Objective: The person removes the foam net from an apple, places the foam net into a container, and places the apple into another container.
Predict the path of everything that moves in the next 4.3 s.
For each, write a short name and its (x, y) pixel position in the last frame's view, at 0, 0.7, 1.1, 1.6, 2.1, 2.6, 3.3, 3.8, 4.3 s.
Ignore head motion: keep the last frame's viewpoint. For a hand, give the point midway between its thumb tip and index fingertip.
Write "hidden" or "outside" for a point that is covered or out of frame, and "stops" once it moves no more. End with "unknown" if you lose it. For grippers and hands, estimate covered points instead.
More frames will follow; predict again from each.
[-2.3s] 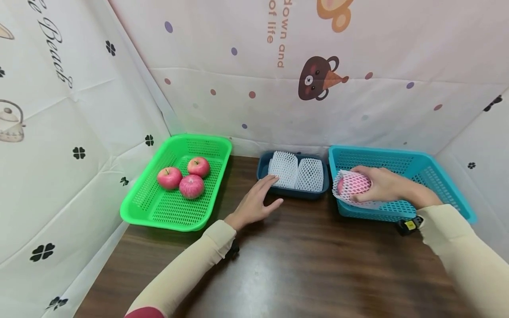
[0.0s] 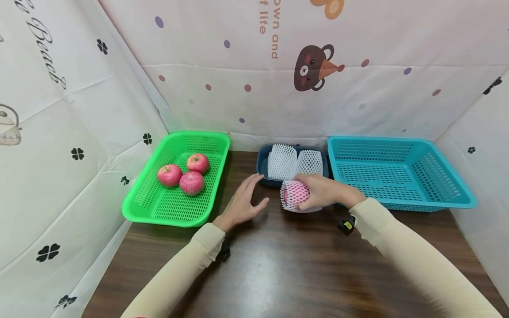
red apple: (297, 194) (286, 205) stops
white foam net: (300, 196) (290, 206) stops
right hand: (296, 195) (286, 204) (283, 207) (283, 206) (283, 205) (288, 204) (297, 200) (302, 199) (303, 199)

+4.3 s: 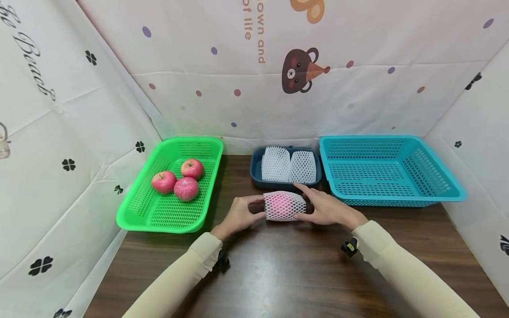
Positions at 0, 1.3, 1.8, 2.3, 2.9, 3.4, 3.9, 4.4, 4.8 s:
red apple: (279, 205) (279, 205) (279, 205) (278, 204) (277, 205) (272, 205) (266, 205) (260, 203) (258, 204)
white foam net: (284, 206) (290, 206) (291, 206) (290, 205) (287, 205) (285, 203) (284, 201) (286, 196) (287, 195)
left hand: (269, 208) (279, 206) (278, 207) (277, 208) (275, 209) (273, 206) (269, 207) (263, 206) (261, 205)

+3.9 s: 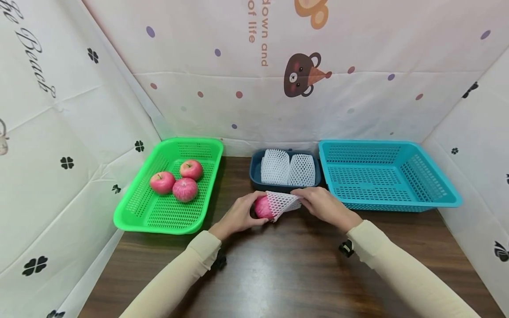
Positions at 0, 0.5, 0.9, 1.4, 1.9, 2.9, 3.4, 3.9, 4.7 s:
white foam net: (284, 203) (285, 199) (286, 198) (289, 195) (293, 181) (296, 155) (293, 156) (295, 161) (298, 165)
right hand: (297, 198) (300, 195) (300, 193) (300, 189) (306, 178) (306, 157) (301, 159) (302, 164) (303, 167)

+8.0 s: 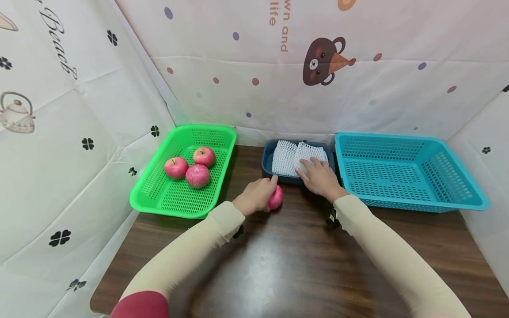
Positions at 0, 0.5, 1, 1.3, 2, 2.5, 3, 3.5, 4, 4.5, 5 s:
red apple: (271, 197) (270, 197) (269, 197) (269, 196) (263, 186) (254, 179) (244, 173) (231, 166) (222, 159) (212, 156) (205, 154)
left hand: (275, 197) (274, 197) (273, 199) (272, 199) (267, 189) (259, 181) (248, 174) (236, 166) (226, 158) (216, 155) (208, 153)
right hand: (301, 165) (300, 168) (287, 185) (285, 187) (279, 188) (274, 185) (267, 182) (257, 182) (249, 183) (238, 182) (230, 180)

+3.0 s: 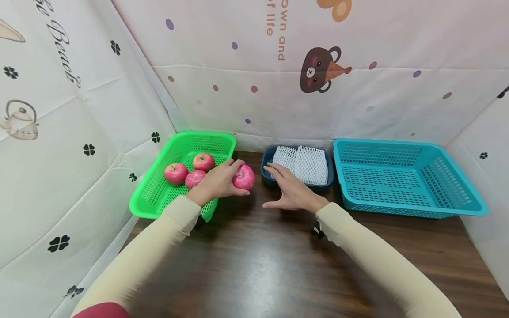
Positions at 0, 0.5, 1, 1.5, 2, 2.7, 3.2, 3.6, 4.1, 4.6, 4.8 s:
red apple: (243, 178) (230, 171) (221, 164) (211, 162) (204, 160) (197, 160) (193, 159) (194, 158) (202, 159) (211, 161) (214, 162)
left hand: (247, 179) (235, 171) (226, 163) (215, 160) (207, 159) (201, 159) (196, 158) (197, 158) (207, 158) (218, 161) (220, 163)
right hand: (265, 187) (256, 187) (247, 188) (237, 187) (229, 185) (223, 185) (222, 185) stops

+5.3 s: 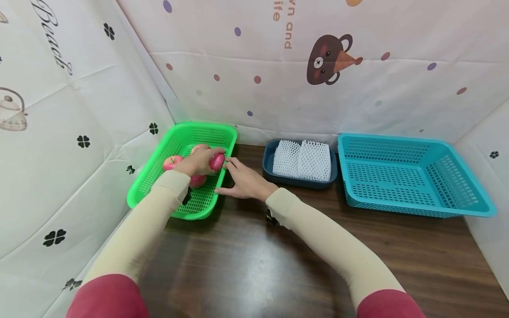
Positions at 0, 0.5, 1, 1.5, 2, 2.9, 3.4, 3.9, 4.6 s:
left hand: (220, 162) (219, 164) (218, 160) (214, 159) (216, 158) (218, 150) stops
right hand: (220, 179) (219, 179) (219, 179) (219, 179) (219, 180) (225, 176) (236, 176) (261, 173) unknown

